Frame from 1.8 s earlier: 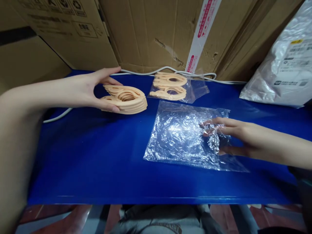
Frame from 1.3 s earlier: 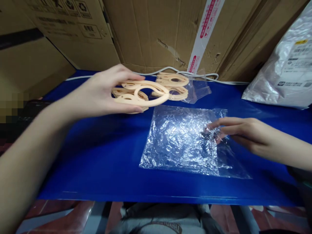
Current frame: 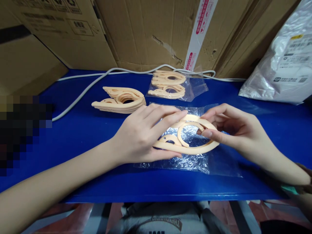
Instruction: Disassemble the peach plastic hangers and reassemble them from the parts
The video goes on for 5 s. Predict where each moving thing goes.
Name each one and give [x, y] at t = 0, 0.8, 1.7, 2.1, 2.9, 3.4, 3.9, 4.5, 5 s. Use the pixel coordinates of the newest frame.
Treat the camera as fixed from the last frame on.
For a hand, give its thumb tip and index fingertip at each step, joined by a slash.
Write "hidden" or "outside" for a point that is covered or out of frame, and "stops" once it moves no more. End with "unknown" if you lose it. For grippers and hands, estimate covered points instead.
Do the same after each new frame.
peach folding plastic hanger: [185, 135] [186, 135] [187, 133] [190, 133] [221, 122] [211, 121] [204, 123] [189, 125] [182, 122]
left hand: [181, 153]/[188, 114] [181, 156]/[186, 111] [178, 147]/[184, 110] [183, 155]/[188, 107] [145, 160]/[163, 118] [147, 161]/[163, 120] [148, 161]/[163, 119] [148, 161]/[164, 120] [149, 161]/[169, 128]
right hand: [202, 134]/[202, 121] [202, 134]/[203, 120] [198, 144]/[197, 109] [195, 150]/[191, 110] [225, 131]/[213, 106] [218, 129]/[212, 98] [211, 137]/[203, 106] [205, 133]/[199, 112] [203, 129]/[198, 110]

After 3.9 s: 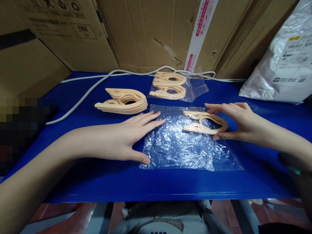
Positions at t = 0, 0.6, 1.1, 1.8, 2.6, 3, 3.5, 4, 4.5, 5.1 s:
peach folding plastic hanger: [205, 123] [190, 125] [183, 122] [173, 118] [171, 113] stops
peach folding plastic hanger: [123, 98] [123, 98] [123, 98] [123, 98] [123, 98] [123, 98] [127, 97] [185, 133] stops
left hand: [150, 161]/[165, 120] [150, 161]/[166, 120] [151, 161]/[170, 128] [150, 161]/[169, 129] [155, 144]/[173, 118] [123, 106]/[126, 80] [124, 106]/[127, 84] [177, 147]/[194, 115] [179, 151]/[190, 102] [179, 151]/[189, 110]
right hand: [212, 137]/[204, 106] [206, 133]/[200, 112] [204, 129]/[199, 111] [202, 135]/[193, 113] [205, 132]/[195, 108] [206, 130]/[194, 110] [211, 123]/[203, 100] [206, 133]/[197, 114] [206, 129]/[197, 112] [205, 132]/[196, 114]

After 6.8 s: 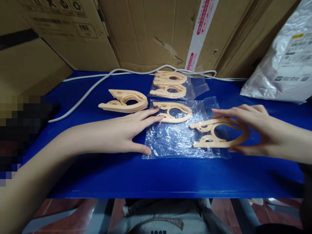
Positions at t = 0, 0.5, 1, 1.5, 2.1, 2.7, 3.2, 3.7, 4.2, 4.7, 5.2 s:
peach folding plastic hanger: [219, 133] [199, 136] [185, 136] [177, 136] [172, 136] stops
peach folding plastic hanger: [124, 99] [124, 99] [124, 99] [124, 99] [124, 99] [124, 99] [124, 99] [124, 99] [124, 99] [124, 99] [133, 94]
left hand: [151, 151]/[164, 115] [160, 149]/[165, 117] [163, 151]/[164, 120] [167, 150]/[165, 120] [166, 150]/[164, 122] [166, 151]/[165, 122] [164, 150]/[165, 122] [161, 150]/[165, 122] [160, 148]/[165, 121] [122, 111]/[126, 82] [137, 106]/[135, 82]
right hand: [230, 145]/[214, 112] [210, 148]/[197, 113] [203, 145]/[193, 115] [202, 138]/[192, 116] [196, 141]/[187, 109] [195, 146]/[183, 113] [194, 145]/[183, 114] [195, 145]/[183, 115] [195, 146]/[184, 112] [213, 148]/[202, 105] [216, 118]/[210, 95]

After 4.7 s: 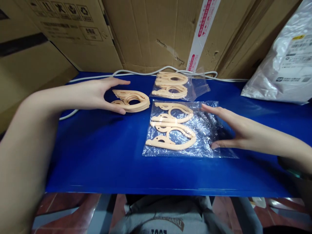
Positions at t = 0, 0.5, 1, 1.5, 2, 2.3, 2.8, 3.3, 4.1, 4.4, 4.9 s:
peach folding plastic hanger: [128, 99] [136, 94] [186, 126] [186, 124] [192, 127] [236, 104] [214, 123] [201, 118] [181, 112] [177, 112] [172, 112]
left hand: [125, 111]/[129, 82] [140, 105]/[138, 83] [179, 144]/[190, 106] [178, 141]/[187, 105] [186, 148]/[187, 101] [156, 105]/[162, 90] [152, 107]/[155, 107] [153, 108]/[159, 109] [149, 108]/[155, 109] [149, 110]/[155, 111] [148, 118]/[148, 120]
right hand: [213, 147]/[202, 105] [216, 117]/[211, 95] [206, 129]/[197, 108] [204, 133]/[201, 102] [200, 143]/[197, 107] [242, 123]/[252, 74] [222, 132]/[214, 108] [207, 129]/[203, 102] [194, 121]/[195, 98] [188, 121]/[192, 100] [191, 118]/[190, 98]

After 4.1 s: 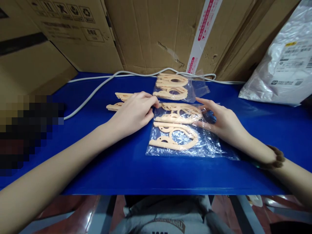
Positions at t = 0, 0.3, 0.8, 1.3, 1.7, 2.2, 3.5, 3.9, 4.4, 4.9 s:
peach folding plastic hanger: [181, 114] [178, 113] [173, 113] [173, 114] [172, 113] [172, 113] stops
peach folding plastic hanger: [122, 100] [122, 100] [122, 100] [122, 100] [122, 100] [122, 100] [134, 93] [161, 90] [193, 128] [234, 119]
left hand: [150, 109]/[156, 110] [150, 111]/[156, 112] [149, 119]/[149, 121] [149, 119]/[149, 119] [151, 118]/[149, 116] [151, 118]/[148, 116] [136, 101]/[130, 78] [156, 110]/[154, 58] [184, 143]/[193, 98] [179, 151]/[189, 113]
right hand: [194, 122]/[194, 100] [188, 122]/[192, 101] [191, 120]/[190, 100] [192, 119]/[188, 103] [192, 120]/[188, 104] [191, 119]/[188, 103] [209, 111]/[202, 98] [200, 128]/[195, 105] [195, 142]/[197, 101] [232, 130]/[228, 90]

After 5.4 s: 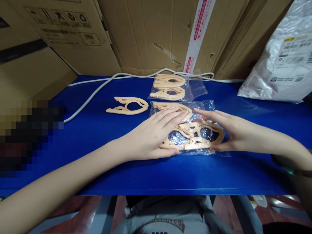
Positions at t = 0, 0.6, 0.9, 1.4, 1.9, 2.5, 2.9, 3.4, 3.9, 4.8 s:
peach folding plastic hanger: [201, 135] [181, 137] [177, 138] [174, 137] stops
peach folding plastic hanger: [128, 105] [128, 105] [128, 105] [128, 105] [128, 105] [128, 105] [129, 105] [126, 104] [167, 111] [239, 110]
left hand: [179, 152]/[190, 114] [148, 147]/[133, 150] [151, 151]/[139, 152] [152, 152]/[140, 153] [150, 151]/[138, 152] [139, 118]/[138, 85] [137, 110]/[131, 89] [138, 109]/[125, 95] [167, 126]/[167, 89] [174, 143]/[172, 102]
right hand: [208, 146]/[194, 108] [203, 144]/[192, 107] [204, 140]/[192, 106] [199, 142]/[188, 112] [198, 140]/[188, 113] [197, 142]/[186, 115] [201, 133]/[190, 109] [212, 119]/[203, 96] [202, 130]/[200, 96] [239, 123]/[230, 89]

